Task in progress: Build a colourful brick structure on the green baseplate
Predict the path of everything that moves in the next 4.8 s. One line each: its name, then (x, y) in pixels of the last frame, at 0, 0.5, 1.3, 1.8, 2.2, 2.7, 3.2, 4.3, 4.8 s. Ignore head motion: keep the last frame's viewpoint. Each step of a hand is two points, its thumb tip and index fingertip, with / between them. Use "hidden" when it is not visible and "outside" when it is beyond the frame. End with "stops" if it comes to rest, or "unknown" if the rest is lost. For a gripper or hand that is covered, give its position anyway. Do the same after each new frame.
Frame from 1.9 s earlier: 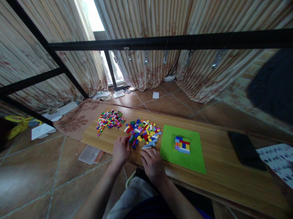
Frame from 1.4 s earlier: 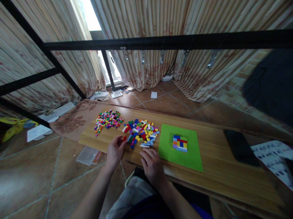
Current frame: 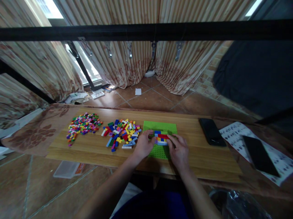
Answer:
long light blue brick: (128, 145) (128, 145) (128, 145) (128, 145) (128, 145) (128, 145) (128, 145) (125, 145) (139, 159)
left hand: (154, 138)/(154, 133) (155, 138)/(155, 134) (158, 135)/(155, 134) (157, 136)/(154, 133) (157, 135)/(155, 133) (134, 154)/(137, 148) (124, 150)/(126, 144) (122, 148)/(124, 147) (128, 155)/(130, 154)
right hand: (168, 140)/(167, 136) (168, 140)/(166, 137) (168, 137)/(166, 138) (167, 134)/(166, 136) (167, 134)/(166, 136) (172, 134)/(169, 137) (172, 134)/(169, 137) (172, 136)/(172, 137) (141, 160)/(138, 158)

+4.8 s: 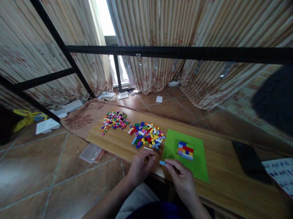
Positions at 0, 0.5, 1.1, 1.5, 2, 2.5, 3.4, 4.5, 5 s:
long light blue brick: (163, 163) (162, 166) (180, 164) (190, 158) (192, 157) (188, 151) stops
long light blue brick: (135, 141) (134, 139) (131, 137) (152, 146) (172, 152) (175, 155) (182, 170) (183, 175) (185, 171)
left hand: (154, 156)/(156, 155) (135, 140)/(135, 141) (132, 138)/(131, 139) (150, 148)/(149, 148) (171, 155)/(173, 153) (172, 157)/(176, 157) (178, 168)/(185, 150) (179, 171)/(185, 149) (180, 169)/(186, 151)
right hand: (167, 165)/(163, 162) (167, 170)/(162, 164) (186, 168)/(181, 163) (198, 166)/(194, 161) (198, 164)/(196, 161) (195, 155)/(189, 152) (193, 152)/(188, 150) (191, 148)/(191, 147) (199, 161)/(194, 159)

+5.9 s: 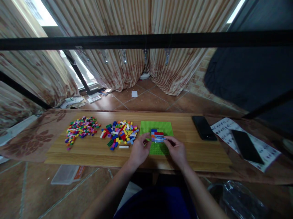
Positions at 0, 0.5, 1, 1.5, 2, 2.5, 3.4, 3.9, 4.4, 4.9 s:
left hand: (149, 142)/(151, 134) (150, 141)/(152, 134) (157, 142)/(159, 141) (150, 138)/(153, 135) (155, 136)/(152, 130) (155, 136)/(152, 131) (128, 149)/(129, 144) (120, 150)/(123, 146) (116, 147)/(120, 145) (122, 138)/(124, 136)
right hand: (164, 140)/(163, 138) (165, 139)/(163, 139) (165, 140)/(163, 137) (163, 138)/(160, 138) (163, 138)/(161, 135) (162, 134)/(163, 133) (181, 139)/(180, 138) (180, 142)/(179, 140) stops

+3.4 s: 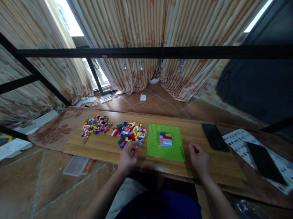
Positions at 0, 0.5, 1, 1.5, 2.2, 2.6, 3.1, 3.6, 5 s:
small red brick: hidden hidden (132, 136) (131, 135) (142, 139) (151, 143) (159, 154) (168, 145) (166, 143)
left hand: (137, 148)/(139, 144) (129, 149)/(132, 145) (126, 146)/(129, 143) (132, 138)/(134, 135) (135, 135)/(136, 134) (150, 145)/(150, 144) (159, 156)/(160, 155) (157, 148)/(158, 145) (159, 143)/(161, 142)
right hand: (190, 145)/(188, 144) (189, 148)/(188, 146) (189, 148)/(188, 146) (188, 148)/(188, 146) (188, 147)/(186, 146) (176, 148)/(175, 144) (160, 159)/(159, 152) (168, 148)/(167, 144) (167, 145)/(166, 142)

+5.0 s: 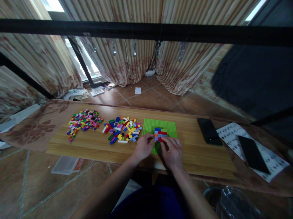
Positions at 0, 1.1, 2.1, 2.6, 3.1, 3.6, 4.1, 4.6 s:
left hand: (153, 140)/(156, 139) (156, 138)/(155, 136) (157, 141)/(155, 131) (150, 143)/(152, 134) (116, 134)/(116, 128) (119, 132)/(117, 129) (124, 136)/(124, 136) (123, 130)/(125, 128)
right hand: (162, 142)/(161, 139) (162, 141)/(159, 139) (173, 148)/(173, 144) stops

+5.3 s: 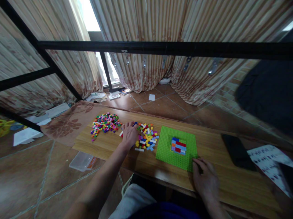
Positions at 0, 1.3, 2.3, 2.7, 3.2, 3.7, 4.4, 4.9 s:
small lime green brick: hidden (178, 166) (148, 162) (149, 154) (148, 156) hidden hidden hidden
small magenta brick: hidden hidden (140, 138) (140, 138) (140, 137) (136, 154) (135, 151) (142, 154)
left hand: (137, 132)/(139, 128) (181, 166)/(180, 167) (128, 150)/(129, 148) (126, 151)/(125, 143) (125, 151)/(125, 142) (137, 150)/(139, 153) (137, 150)/(138, 148) (143, 152)/(142, 149)
right hand: (194, 164)/(194, 160) (179, 172)/(178, 163) (149, 166)/(147, 161) (147, 155)/(145, 150) (141, 139)/(139, 138) (136, 157)/(131, 149) (142, 141)/(138, 140) (141, 157)/(138, 151)

